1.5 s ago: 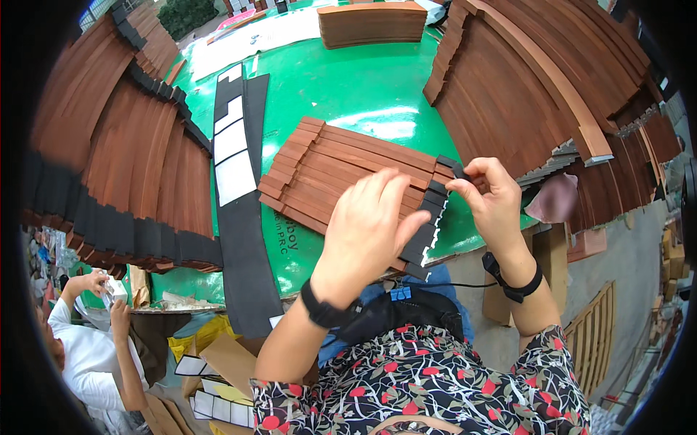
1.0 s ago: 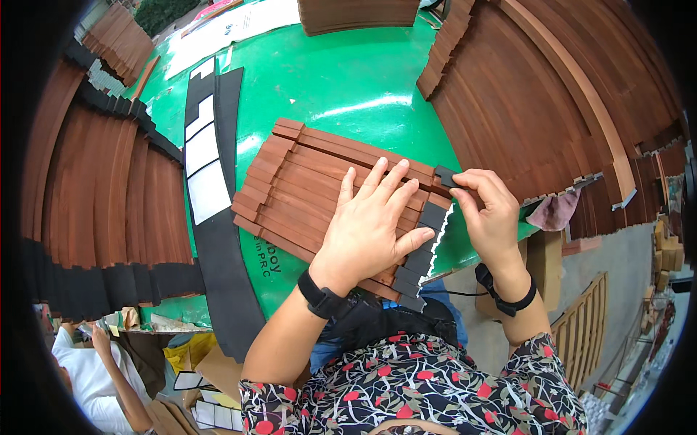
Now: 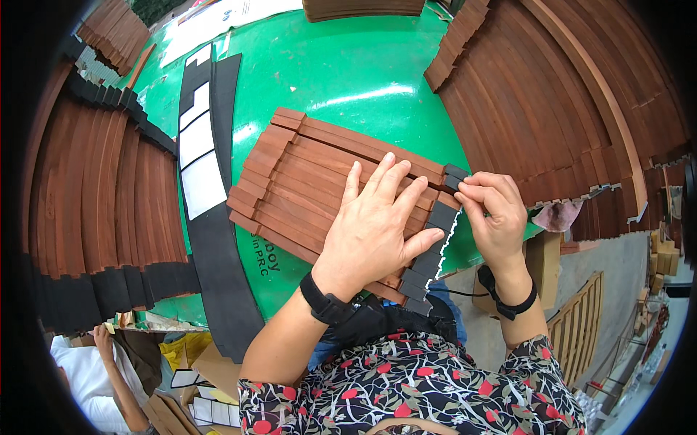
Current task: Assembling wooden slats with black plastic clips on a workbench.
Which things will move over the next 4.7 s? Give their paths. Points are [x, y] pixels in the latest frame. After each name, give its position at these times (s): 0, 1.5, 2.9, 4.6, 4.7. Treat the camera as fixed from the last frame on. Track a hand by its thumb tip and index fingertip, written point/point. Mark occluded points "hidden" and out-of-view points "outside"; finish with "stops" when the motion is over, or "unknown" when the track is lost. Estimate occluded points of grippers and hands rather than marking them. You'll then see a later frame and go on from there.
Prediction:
long black foam pad strip: [218, 259] [218, 259] [218, 259] [229, 249] [229, 248]
left hand: [437, 233]/[420, 179] [434, 231]/[418, 180] [432, 231]/[418, 179] [238, 332]/[243, 322] [239, 332]/[243, 322]
right hand: [460, 194]/[464, 188] [465, 197]/[463, 186] [465, 194]/[469, 186] [272, 338]/[258, 323] [273, 337]/[259, 323]

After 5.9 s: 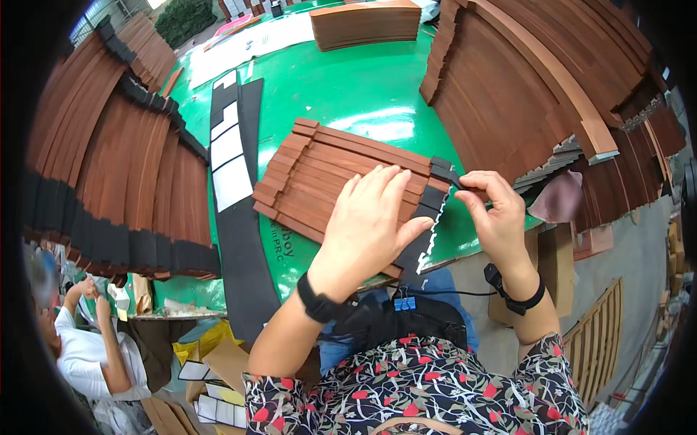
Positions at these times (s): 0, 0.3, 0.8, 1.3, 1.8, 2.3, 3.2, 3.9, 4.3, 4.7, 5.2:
stack of brown wooden slats: [340, 190] [340, 190] [340, 190] [340, 190] [340, 190] [340, 190] [340, 190] [352, 194] [354, 196] [353, 196] [346, 193]
small black foam pad: [455, 181] [447, 182] [441, 184] [441, 184] [442, 184] [441, 185] [439, 187] [438, 189] [432, 189] stops
left hand: [418, 228]/[400, 181] [432, 240]/[419, 184] [432, 243]/[419, 195] [433, 242]/[419, 196] [433, 242]/[420, 195] [430, 242]/[419, 195] [430, 243]/[418, 195] [421, 241]/[412, 195] [423, 229]/[415, 183] [406, 187]/[418, 172] [403, 187]/[423, 177]
right hand: [458, 195]/[464, 179] [452, 196]/[455, 185] [448, 196]/[452, 186] [448, 195]/[450, 185] [449, 196]/[451, 186] [449, 198]/[450, 188] [448, 197]/[449, 188] [451, 206]/[459, 186] [444, 201]/[448, 190] [440, 203]/[451, 188] [431, 204]/[445, 193]

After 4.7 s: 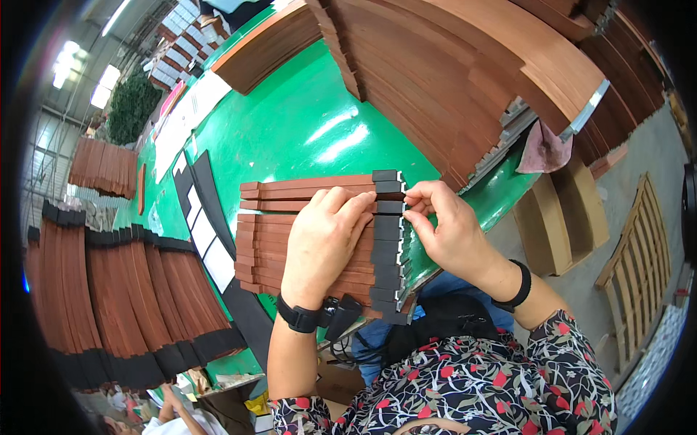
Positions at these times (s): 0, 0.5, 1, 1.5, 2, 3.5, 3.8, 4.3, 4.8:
stack of brown wooden slats: [321, 239] [317, 238] [318, 241] [318, 239] [318, 237] [328, 244] [341, 224] [327, 234] [301, 193]
left hand: [364, 214]/[368, 193] [361, 214]/[376, 196] [357, 220]/[373, 201] [358, 219]/[372, 200] [359, 216]/[376, 199] [311, 174]/[296, 144] [319, 185]/[297, 174] [308, 180]/[291, 187] [270, 178]/[261, 187]
right hand: [408, 214]/[413, 193] [399, 219]/[407, 202] [395, 227]/[404, 210] [383, 246]/[399, 206] [386, 245]/[399, 207] [405, 227]/[399, 197] [406, 350]/[417, 338] [367, 313]/[375, 286] [331, 187]/[347, 161]

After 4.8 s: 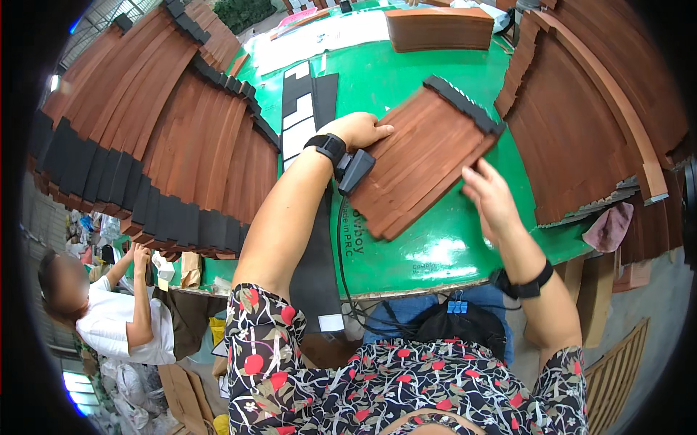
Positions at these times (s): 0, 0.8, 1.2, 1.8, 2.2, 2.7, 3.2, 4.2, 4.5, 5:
stack of brown wooden slats: [419, 158] [430, 204] [426, 202] [441, 187] stops
long black foam pad strip: [316, 223] [316, 223] [316, 223] [316, 223] [316, 223] [305, 243] [316, 238] [299, 273] [301, 294] [307, 296]
white backing sheet with black grid: [298, 128] [298, 128] [298, 128] [298, 128] [298, 128] [298, 128] [298, 128] [298, 128] [298, 128] [316, 163]
left hand: [396, 130]/[374, 133] [410, 286]/[400, 222] [418, 291]/[422, 249] [454, 276]/[440, 240] [330, 280]/[311, 266] [295, 301]/[295, 291] [310, 298]/[306, 282] [292, 309]/[284, 296] [319, 319]/[304, 282] [328, 324]/[312, 288]
right hand: [463, 166]/[469, 156] [462, 302]/[468, 223] [455, 293]/[461, 246] [468, 278]/[473, 232] [475, 274]/[480, 246] [342, 306]/[340, 269] [366, 263]/[359, 255] [370, 313]/[351, 286] [372, 321]/[360, 309] [339, 233]/[346, 211]

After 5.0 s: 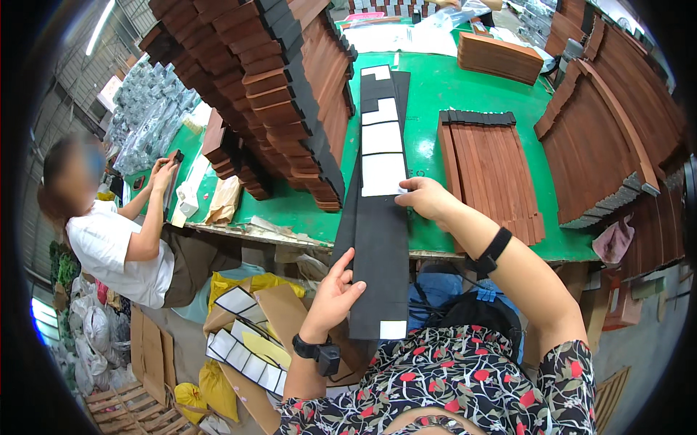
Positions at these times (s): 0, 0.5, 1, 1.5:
long black foam pad strip: [382, 228] [373, 229] [417, 156] [417, 156]
white backing sheet with black grid: [382, 137] [383, 143] [391, 205] [385, 188]
left hand: [364, 285]/[352, 250] [356, 277]/[343, 244] [339, 235]/[341, 221] [362, 230]/[354, 203]
right hand: [394, 200]/[399, 185] [405, 184]/[405, 177] [406, 278]/[400, 266] [423, 252]/[424, 234]

